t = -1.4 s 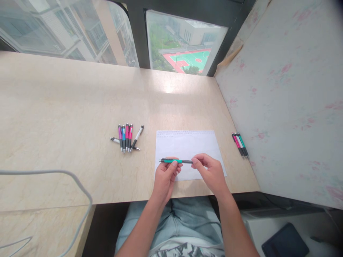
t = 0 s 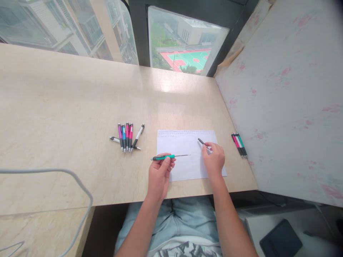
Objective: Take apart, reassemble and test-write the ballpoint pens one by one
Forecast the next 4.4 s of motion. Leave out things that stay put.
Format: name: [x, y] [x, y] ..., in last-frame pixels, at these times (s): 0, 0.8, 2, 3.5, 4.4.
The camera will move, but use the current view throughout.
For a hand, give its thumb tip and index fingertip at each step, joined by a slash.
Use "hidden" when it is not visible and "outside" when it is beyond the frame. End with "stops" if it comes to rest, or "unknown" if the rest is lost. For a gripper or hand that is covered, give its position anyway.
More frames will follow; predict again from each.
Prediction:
thin ink refill: [182, 155] [185, 156] [184, 156] [181, 156] [194, 163]
right hand: [205, 147]/[204, 145] [202, 147]/[202, 145] [203, 146]/[203, 144] [198, 143]/[196, 142] [202, 168]/[200, 171]

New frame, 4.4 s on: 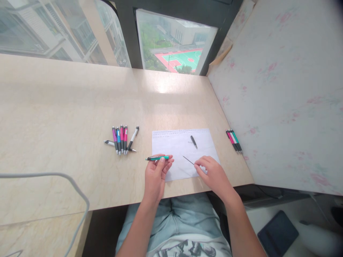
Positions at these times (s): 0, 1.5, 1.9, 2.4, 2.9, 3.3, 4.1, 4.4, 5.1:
green pen upper barrel: [159, 158] [167, 157] [163, 156] [162, 158] [160, 159] [159, 160] [171, 161] [173, 161] [170, 159]
thin ink refill: [190, 161] [187, 143] stops
small white pen click piece: hidden hidden hidden [182, 152] [185, 143] [182, 141] stops
left hand: [165, 158]/[164, 156] [173, 159]/[173, 156] [170, 158]/[168, 154] [168, 160]/[168, 156] [164, 160]/[166, 157] [165, 161]/[165, 158] [174, 165]/[172, 148] [176, 166]/[172, 152] [173, 161]/[167, 152]
right hand: [197, 166]/[195, 169] [179, 158]/[178, 154] [174, 160]/[174, 155] [185, 153]/[181, 154] [187, 144]/[185, 145] [187, 147]/[184, 143] [178, 169]/[178, 159] [182, 168]/[180, 159] [186, 169]/[182, 160]

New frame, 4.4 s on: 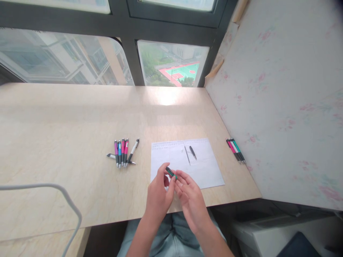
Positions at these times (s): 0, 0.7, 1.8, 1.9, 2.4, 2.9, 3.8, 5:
green pen upper barrel: [171, 173] [169, 172] [185, 157] [183, 154] [181, 156] [181, 156] [181, 156] [173, 160]
left hand: [174, 179]/[169, 164] [170, 174]/[166, 164] [165, 177]/[164, 164] [162, 176]/[159, 162] [163, 176]/[162, 164] [167, 178]/[168, 181] [169, 177]/[170, 179] [168, 169]/[170, 168]
right hand: [179, 182]/[178, 172] [183, 182]/[179, 173] [185, 161]/[187, 151] [182, 157]/[183, 150] [192, 156]/[195, 148] [207, 169]/[205, 174] [206, 168]/[204, 175] [178, 166]/[179, 165]

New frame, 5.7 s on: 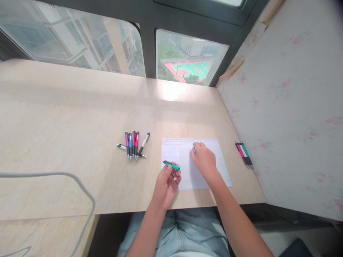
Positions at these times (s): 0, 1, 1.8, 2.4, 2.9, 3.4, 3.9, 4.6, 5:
thin ink refill: [196, 152] [196, 152] [196, 152] [196, 152] [189, 157] [204, 175] [195, 175] [194, 176] [189, 173]
left hand: [172, 166]/[175, 165] [174, 169]/[175, 165] [175, 169]/[177, 166] [177, 169]/[178, 167] [177, 169]/[178, 166] [176, 168]/[177, 166] [182, 170]/[182, 168] [179, 172]/[180, 168] [179, 172]/[178, 169]
right hand: [193, 151]/[194, 151] [187, 173]/[184, 172] [185, 175]/[182, 176] [199, 163]/[199, 157] [198, 164]/[195, 162] [216, 180]/[214, 182] [206, 179]/[203, 182] [196, 179]/[194, 180] [192, 175]/[190, 178]

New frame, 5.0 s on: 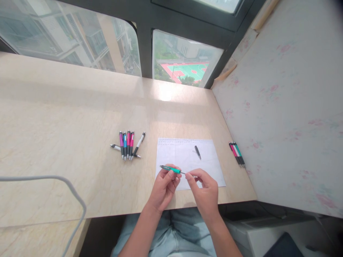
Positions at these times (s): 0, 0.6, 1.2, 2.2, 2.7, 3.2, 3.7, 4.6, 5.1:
black pen grip section: [198, 152] [198, 152] [198, 152] [198, 152] [198, 152] [198, 152] [198, 152] [198, 151] [206, 167]
thin ink refill: [185, 173] [186, 172] [184, 169] [192, 170] stops
small metal spring: [194, 151] [196, 158] [198, 165] [202, 172] [202, 172] [197, 172] [195, 173] hidden hidden
right hand: [187, 175]/[186, 178] [197, 154]/[193, 151] [201, 163]/[202, 165] [204, 172]/[205, 171] [204, 173]/[204, 172] [196, 174]/[196, 173] [194, 175]/[192, 173] [201, 156]/[199, 155] [212, 171]/[210, 167]

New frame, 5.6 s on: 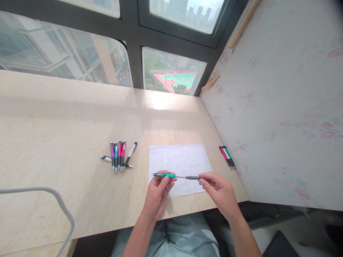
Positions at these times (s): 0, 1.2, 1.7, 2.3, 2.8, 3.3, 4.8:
green pen upper barrel: [165, 175] [166, 175] [167, 177] [168, 177] [168, 177] [168, 177] [207, 164]
black pen grip section: [194, 178] [185, 178] [185, 179] [186, 180] [185, 179] [185, 180] [194, 177]
left hand: [169, 176]/[168, 174] [171, 177]/[171, 175] [172, 178]/[172, 176] [173, 178]/[172, 176] [173, 178]/[173, 177] [174, 179]/[173, 176] [173, 180]/[177, 177]
right hand: [201, 181]/[198, 178] [194, 178]/[190, 181] [192, 179]/[190, 186] [191, 177]/[194, 191] [192, 178]/[194, 193] [190, 177]/[191, 188] [212, 160]/[210, 164]

